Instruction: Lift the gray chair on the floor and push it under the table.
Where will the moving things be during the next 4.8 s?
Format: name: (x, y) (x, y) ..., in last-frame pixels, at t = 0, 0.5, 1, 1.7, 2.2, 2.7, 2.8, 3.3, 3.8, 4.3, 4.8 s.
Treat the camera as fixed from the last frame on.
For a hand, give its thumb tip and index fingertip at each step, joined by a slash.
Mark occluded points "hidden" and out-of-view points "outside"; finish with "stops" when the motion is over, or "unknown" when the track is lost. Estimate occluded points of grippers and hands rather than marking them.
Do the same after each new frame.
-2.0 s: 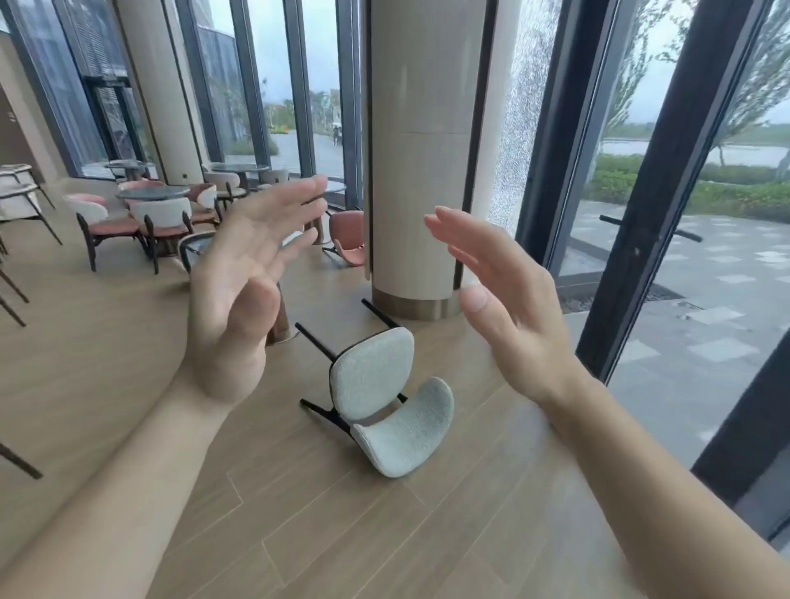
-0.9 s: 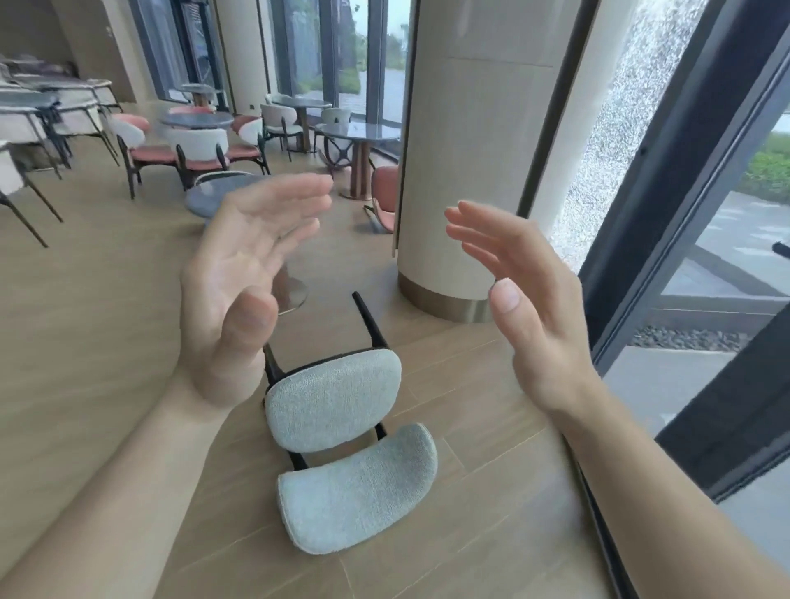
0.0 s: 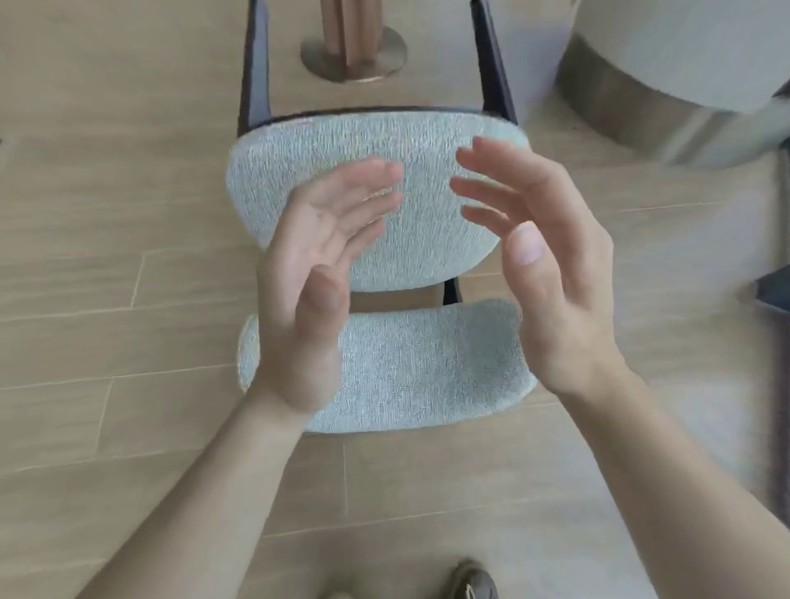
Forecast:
gray fabric chair: (401, 266) (401, 266) (383, 330) (387, 302) (386, 103) (372, 19) (370, 15) (373, 43) (371, 63) stops
left hand: (354, 242)/(382, 168) (344, 366)/(361, 350) (349, 405)/(384, 418) (344, 370)/(347, 389) (325, 82)/(317, 139) outside outside outside outside unknown
right hand: (519, 204)/(479, 149) (403, 378)/(401, 359) (416, 405)/(409, 421) (420, 376)/(420, 389) (416, 99)/(433, 136) outside outside outside outside unknown

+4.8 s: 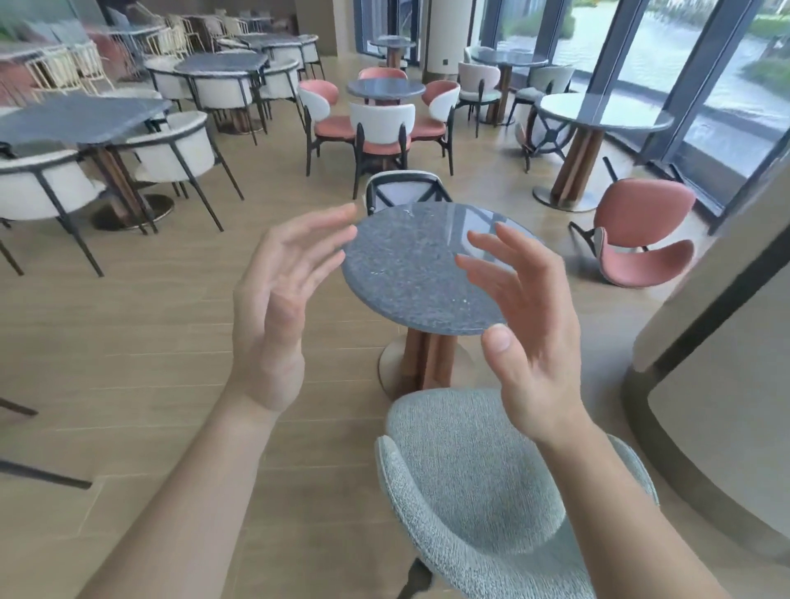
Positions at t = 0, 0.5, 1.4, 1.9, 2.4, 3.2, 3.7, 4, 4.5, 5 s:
left hand: (288, 267)/(341, 203) (147, 104)/(205, 99) (216, 35)/(242, 39) (236, 26)/(259, 30) (282, 19)/(298, 24) (322, 13)/(337, 20) (364, 14)/(377, 21) (384, 24)/(395, 35) (402, 49)/(407, 60) (404, 109)/(407, 121)
right hand: (487, 302)/(494, 232) (265, 153)/(300, 131) (273, 67)/(295, 65) (278, 51)/(298, 51) (312, 41)/(329, 44) (338, 31)/(354, 34) (372, 33)/(387, 37) (385, 38)/(399, 44) (393, 58)/(401, 69) (395, 116)/(399, 128)

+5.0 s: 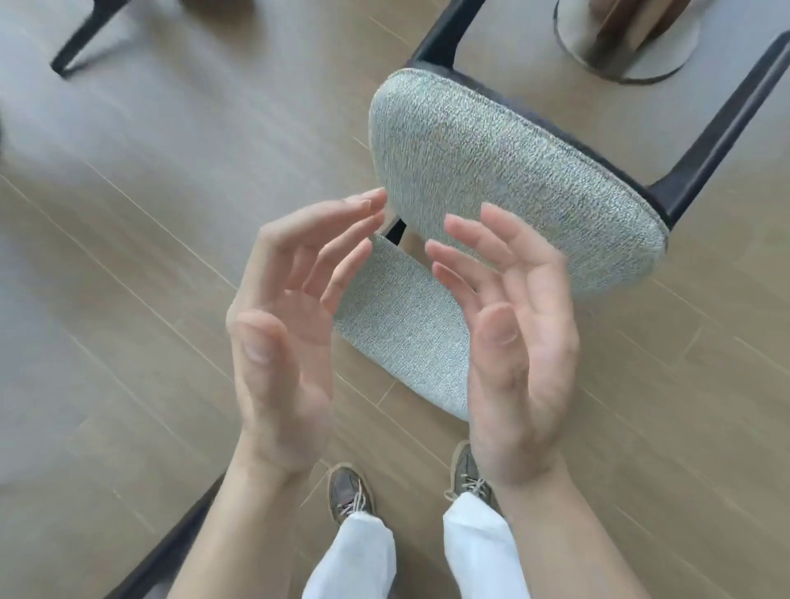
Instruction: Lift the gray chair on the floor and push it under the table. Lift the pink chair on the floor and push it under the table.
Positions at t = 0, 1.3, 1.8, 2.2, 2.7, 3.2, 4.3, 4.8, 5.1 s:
gray fabric chair: (494, 198) (422, 326) (462, 290) (640, 60) outside outside hidden hidden hidden
left hand: (260, 276)/(352, 203) (362, 326)/(361, 336) (379, 295)/(363, 316) (515, 101)/(474, 98) outside outside unknown

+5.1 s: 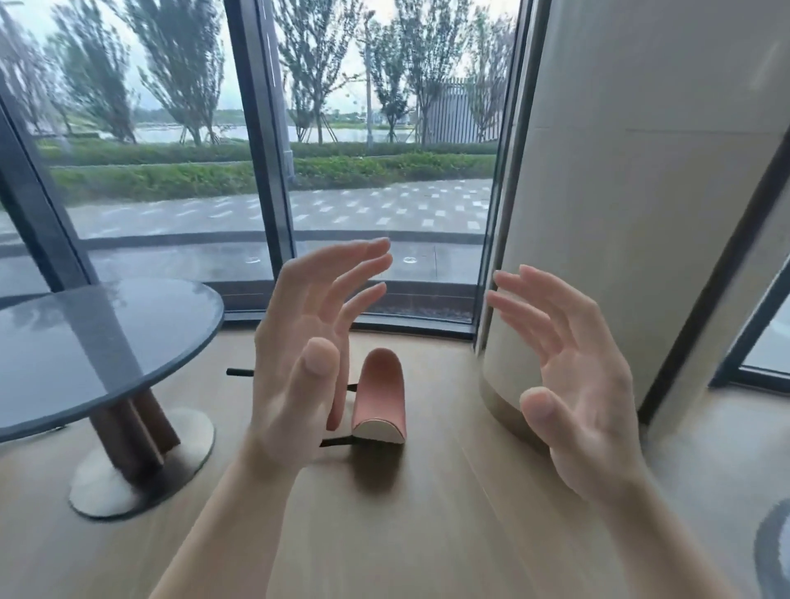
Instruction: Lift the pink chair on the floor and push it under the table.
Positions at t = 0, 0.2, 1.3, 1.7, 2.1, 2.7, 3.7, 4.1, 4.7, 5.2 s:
pink chair with black legs: (364, 398) (364, 398) (364, 398) (364, 398) (364, 398) (364, 398) (357, 434) (333, 396) (275, 364) (273, 361)
left hand: (335, 299)/(365, 232) (400, 253)/(411, 220) (407, 176)/(399, 168) (414, 185)/(397, 182) (410, 201)/(391, 202) (386, 330)/(376, 335) (394, 424)/(394, 436) (371, 383)/(371, 397) (321, 343)/(320, 354) (311, 330)/(310, 340)
right hand: (526, 366)/(510, 274) (504, 306)/(497, 255) (439, 179)/(429, 170) (427, 188)/(411, 185) (411, 200)/(392, 203) (390, 326)/(382, 330) (397, 407)/(397, 405) (377, 365)/(380, 361) (326, 325)/(334, 322) (317, 314)/(321, 305)

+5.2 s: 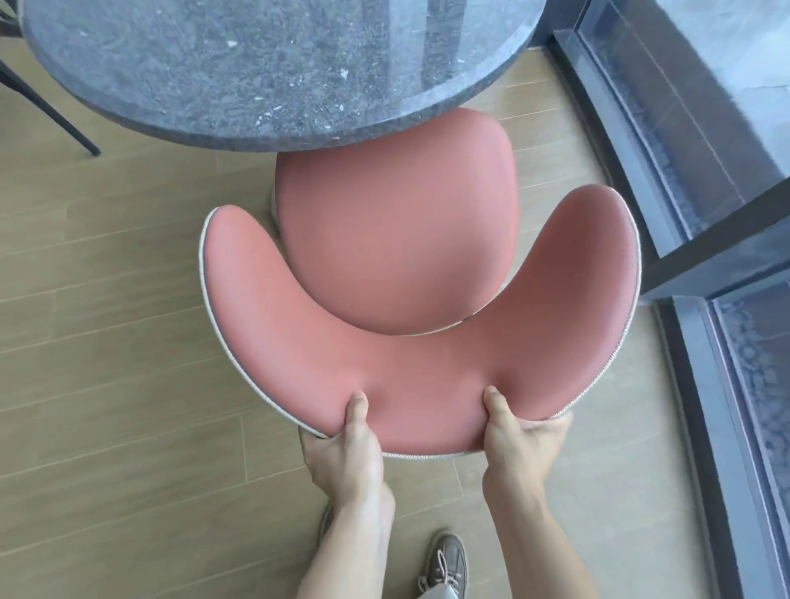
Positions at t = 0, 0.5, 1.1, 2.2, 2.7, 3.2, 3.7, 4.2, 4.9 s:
pink chair with black legs: (407, 296) (403, 316) (394, 274) (385, 272) stops
left hand: (360, 394)/(333, 396) (362, 411)/(339, 417) (348, 317)/(325, 341) unknown
right hand: (486, 388)/(527, 399) (508, 390)/(551, 405) (481, 301)/(537, 320) unknown

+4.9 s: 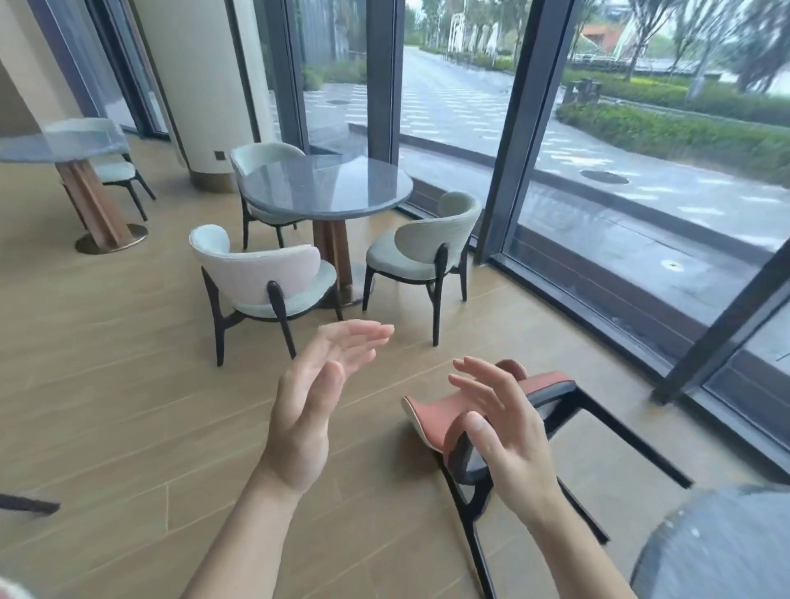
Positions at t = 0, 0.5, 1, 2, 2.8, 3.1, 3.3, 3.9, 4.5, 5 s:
left hand: (343, 338)/(379, 321) (378, 170)/(399, 176) (396, 124)/(412, 131) (496, 132)/(513, 144) (488, 258)/(492, 275) (478, 295)/(480, 310) (477, 319)/(478, 334) (465, 380)/(467, 392) (457, 401)/(460, 394) (463, 391)/(471, 389)
right hand: (469, 399)/(462, 356) (438, 217)/(452, 219) (430, 151)/(444, 155) (501, 160)/(524, 175) (478, 273)/(486, 286) (461, 310)/(468, 324) (462, 326)/(466, 344) (446, 388)/(449, 395) (438, 404)/(432, 412) (444, 395)/(432, 405)

